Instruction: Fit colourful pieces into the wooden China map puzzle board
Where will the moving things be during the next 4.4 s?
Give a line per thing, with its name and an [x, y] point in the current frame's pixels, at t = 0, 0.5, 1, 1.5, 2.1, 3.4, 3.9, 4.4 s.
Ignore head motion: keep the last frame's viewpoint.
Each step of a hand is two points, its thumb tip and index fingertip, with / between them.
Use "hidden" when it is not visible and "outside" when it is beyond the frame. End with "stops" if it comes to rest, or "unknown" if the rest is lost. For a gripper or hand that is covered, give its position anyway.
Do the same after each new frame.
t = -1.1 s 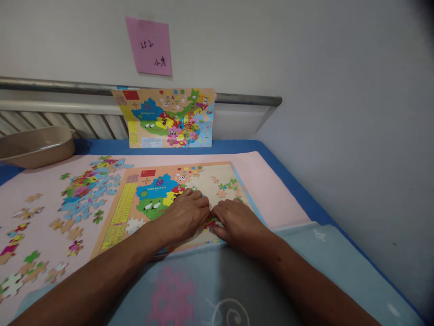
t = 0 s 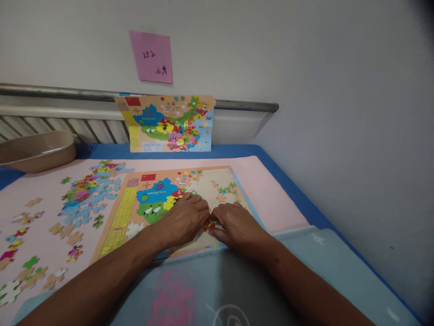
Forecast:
left hand: [204, 219]/[202, 222] [205, 219]/[202, 224] [178, 213]/[174, 226] [157, 285]/[169, 280] [146, 281]/[161, 276] [144, 293]/[127, 310] [51, 264]/[57, 268] [54, 263]/[61, 265]
right hand: [210, 230]/[216, 226] [210, 229]/[215, 225] [210, 230]/[213, 223] [209, 227]/[202, 219] [208, 226]/[202, 219] unknown

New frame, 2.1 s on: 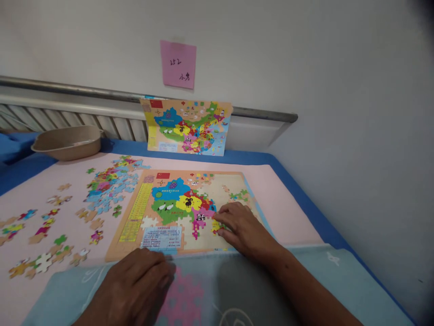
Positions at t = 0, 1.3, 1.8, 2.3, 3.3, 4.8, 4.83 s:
pink and yellow puzzle piece: [96, 237] [96, 237] [97, 233] [103, 235] [206, 232] [212, 217] [212, 217]
left hand: [164, 271]/[176, 269] [158, 283]/[142, 296] [78, 244]/[82, 248] [82, 243]/[86, 245] [209, 236]/[195, 232] [210, 314]/[201, 324] [210, 313]/[201, 323]

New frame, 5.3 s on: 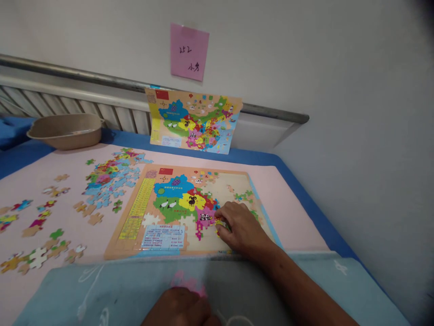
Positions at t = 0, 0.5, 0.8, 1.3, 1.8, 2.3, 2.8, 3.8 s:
left hand: [216, 320]/outside outside [217, 324]/outside [218, 325]/outside outside outside outside outside
right hand: [219, 224]/[216, 221] [229, 229]/[218, 224] [223, 234]/[215, 227] [220, 235]/[215, 230] [220, 235]/[215, 229] [219, 235]/[215, 231] [220, 232]/[215, 230] [228, 225]/[226, 227]

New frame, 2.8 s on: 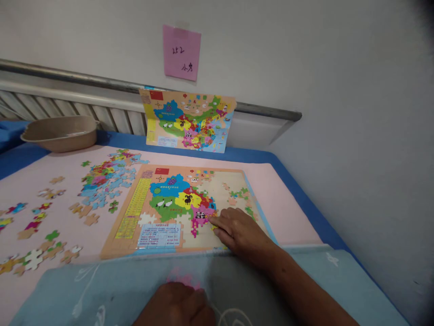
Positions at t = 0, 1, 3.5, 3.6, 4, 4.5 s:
right hand: [215, 229]/[210, 227] [223, 222]/[221, 224] [225, 210]/[225, 216] [225, 210]/[225, 216] [225, 210]/[225, 217] [208, 234]/[203, 229]

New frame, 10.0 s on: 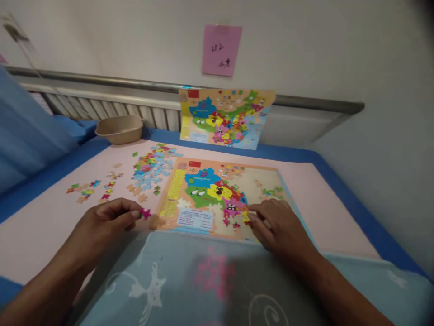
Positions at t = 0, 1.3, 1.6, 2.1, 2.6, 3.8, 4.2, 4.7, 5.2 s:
magenta and green puzzle piece: hidden [220, 207] [235, 218] stops
right hand: [251, 212]/[245, 212] [248, 217]/[247, 212] [239, 222]/[237, 218] [238, 223]/[237, 219] [240, 221]/[242, 220] [247, 217]/[243, 218] [245, 221]/[243, 224] stops

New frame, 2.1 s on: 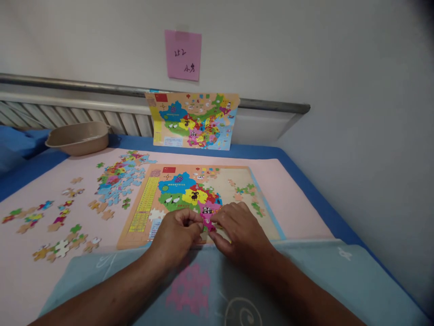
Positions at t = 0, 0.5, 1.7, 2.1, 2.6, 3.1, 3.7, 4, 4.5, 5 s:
left hand: [206, 222]/[203, 224] [221, 301]/[214, 310] [215, 275]/[216, 283] [212, 254]/[218, 237] [214, 257]/[216, 235] [216, 256]/[216, 236] [208, 237]/[211, 242] [207, 238]/[211, 243] [205, 239]/[212, 237] [206, 238]/[211, 242]
right hand: [211, 226]/[209, 223] [215, 224]/[217, 222] [221, 219]/[218, 220] [220, 223]/[218, 226] [219, 225]/[219, 230] [219, 226]/[218, 229] [218, 232]/[220, 233] [216, 235]/[219, 235] stops

